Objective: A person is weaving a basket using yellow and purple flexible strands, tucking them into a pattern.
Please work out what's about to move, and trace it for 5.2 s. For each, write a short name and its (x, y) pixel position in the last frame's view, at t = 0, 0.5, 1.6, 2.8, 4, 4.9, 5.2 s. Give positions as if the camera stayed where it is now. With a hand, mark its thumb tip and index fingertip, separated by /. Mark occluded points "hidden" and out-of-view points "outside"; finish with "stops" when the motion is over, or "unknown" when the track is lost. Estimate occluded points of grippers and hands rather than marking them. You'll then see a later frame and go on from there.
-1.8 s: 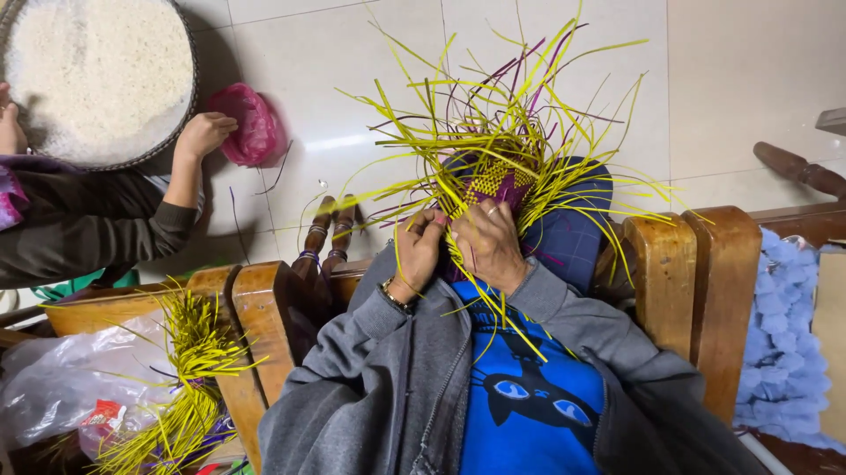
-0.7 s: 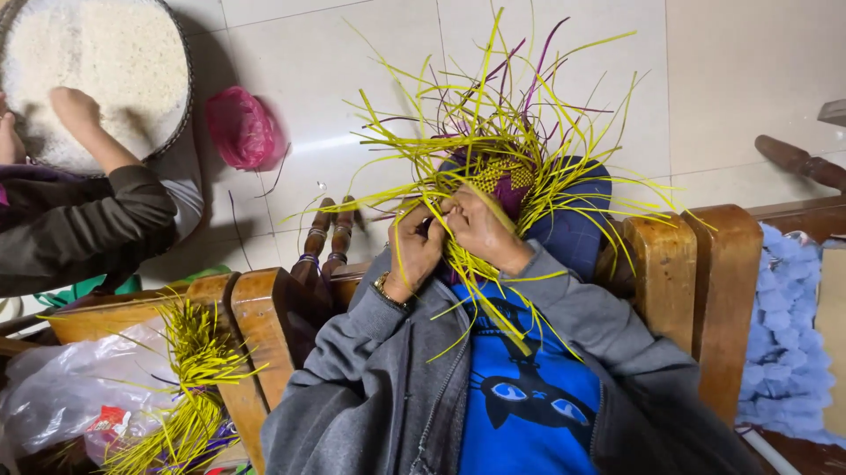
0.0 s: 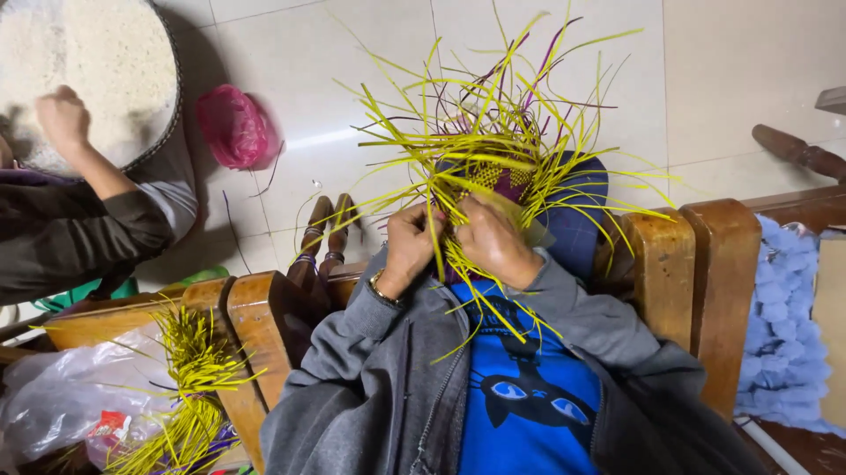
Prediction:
left hand: (440, 214)/(442, 221) (437, 217)/(439, 222) (436, 217)/(436, 222) (443, 215)/(448, 227) (441, 219)/(445, 218) (449, 208)/(448, 215) (461, 217)/(460, 219)
right hand: (463, 223)/(459, 220) (458, 216)/(456, 223) (439, 210)/(439, 213) (480, 237)/(473, 249) (452, 216)/(438, 212) (458, 217)/(444, 219) (456, 205)/(448, 207)

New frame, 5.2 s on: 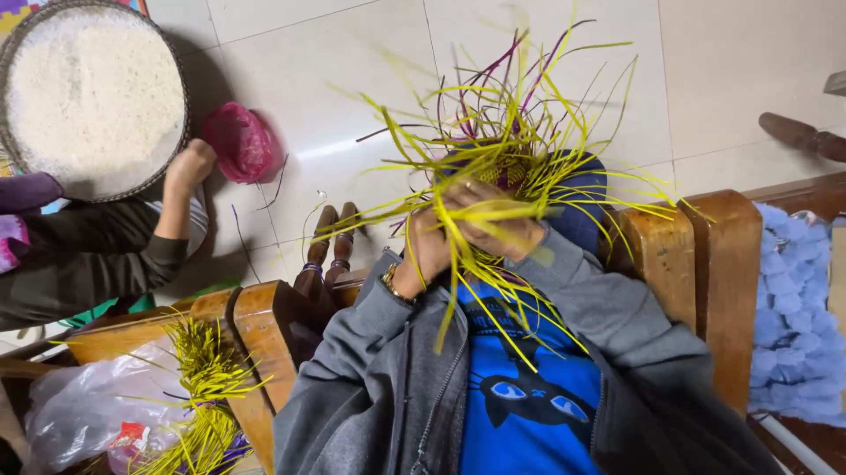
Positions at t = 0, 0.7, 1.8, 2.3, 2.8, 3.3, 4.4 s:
left hand: (457, 217)/(456, 220) (449, 208)/(448, 223) (441, 204)/(444, 216) (473, 194)/(467, 198) (469, 197)/(462, 188) (445, 200)/(447, 199) (421, 215)/(425, 220)
right hand: (449, 206)/(442, 207) (465, 221)/(451, 222) (460, 217)/(455, 226) (498, 328)/(482, 324) (461, 202)/(454, 188) (448, 206)/(443, 205) (445, 227)/(431, 222)

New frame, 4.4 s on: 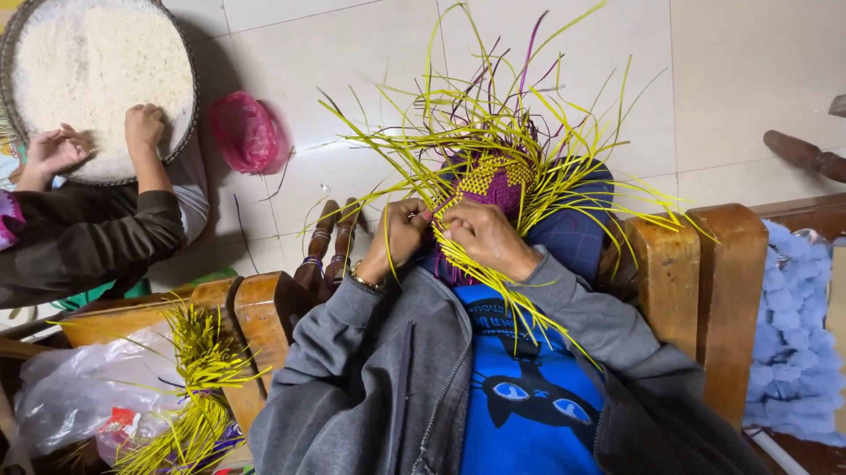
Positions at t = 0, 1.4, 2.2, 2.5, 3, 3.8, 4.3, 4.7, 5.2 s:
right hand: (452, 227)/(438, 221) (440, 255)/(452, 260) (440, 244)/(448, 251) (437, 239)/(450, 249) (441, 243)/(444, 251) (426, 214)/(417, 212) (424, 212)/(417, 214) (446, 202)/(443, 204) (447, 237)/(440, 237)

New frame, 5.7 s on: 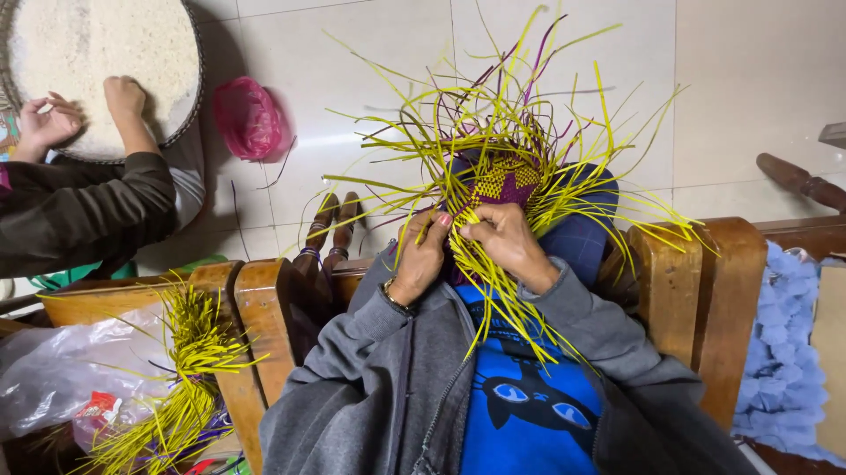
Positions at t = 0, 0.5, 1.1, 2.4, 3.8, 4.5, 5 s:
right hand: (467, 226)/(472, 239) (466, 228)/(489, 245) (463, 203)/(460, 205) (458, 198)/(446, 201) (443, 184)/(442, 193) (454, 197)/(439, 194) (457, 208)/(446, 208)

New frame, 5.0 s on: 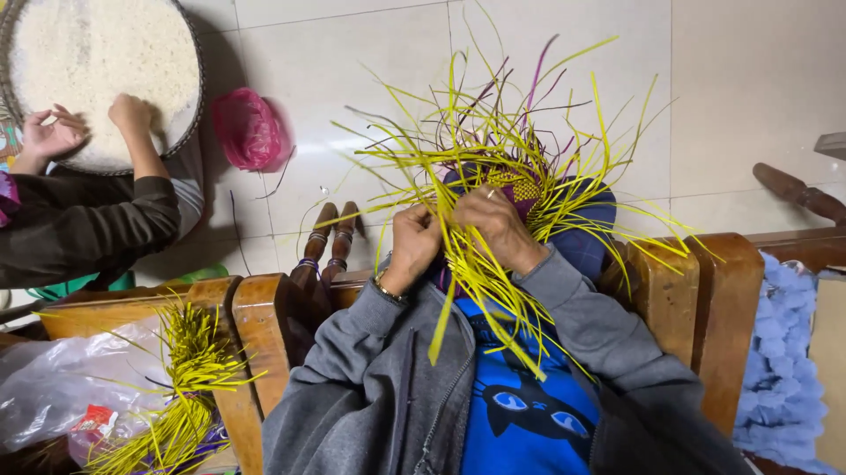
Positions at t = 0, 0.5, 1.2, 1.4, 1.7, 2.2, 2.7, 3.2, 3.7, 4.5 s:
yellow and purple partly woven basket: (500, 198) (499, 197) (502, 196) (501, 195) (499, 198) (502, 198) (502, 196) (499, 200) (476, 202) (491, 226)
left hand: (443, 218)/(448, 222) (456, 213)/(457, 214) (456, 215)/(458, 214) (465, 213)/(463, 214) (458, 212)/(460, 218) (458, 215)/(459, 216) (459, 214)/(465, 208) (460, 209)/(459, 226) (434, 201)/(433, 215) (460, 227)/(456, 240)
right hand: (456, 219)/(444, 220) (459, 205)/(450, 202) (468, 206)/(460, 211) (469, 207)/(465, 209) (477, 228)/(476, 239) (470, 204)/(466, 197) (468, 214)/(466, 216) (466, 244)/(462, 254) (494, 269)/(480, 286) (488, 231)/(483, 218)

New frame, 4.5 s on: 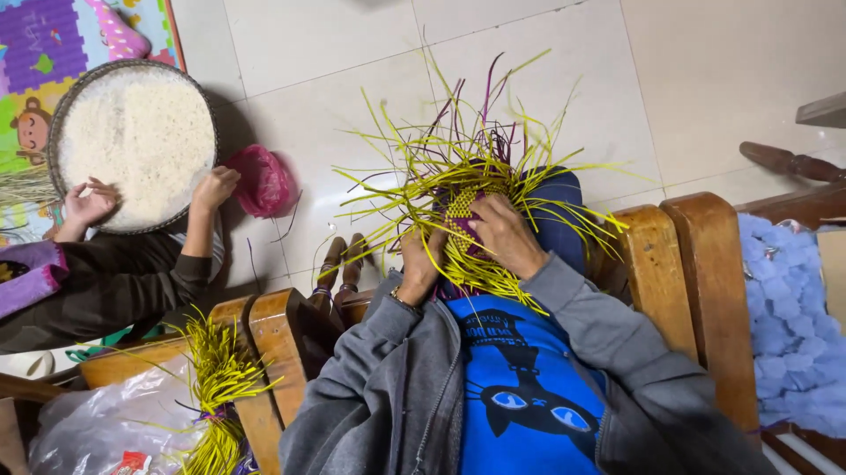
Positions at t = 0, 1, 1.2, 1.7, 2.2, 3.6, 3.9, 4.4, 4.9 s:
yellow and purple partly woven basket: (473, 218) (481, 204) (481, 200) (480, 197) (482, 201) (483, 201) (481, 196) (481, 204) (480, 203)
left hand: (447, 223)/(445, 237) (460, 215)/(453, 214) (460, 213)/(453, 212) (451, 223)/(452, 212) (458, 211)/(450, 215) (447, 215)/(447, 226) (451, 216)/(447, 220) (453, 215)/(455, 222) (438, 230)/(439, 236)
right hand: (470, 221)/(464, 210) (495, 211)/(503, 183) (472, 230)/(464, 215) (460, 208)/(441, 199) (413, 268)/(406, 272) (464, 209)/(453, 216) (446, 198)/(435, 199) (467, 226)/(461, 234) (466, 223)/(458, 220)

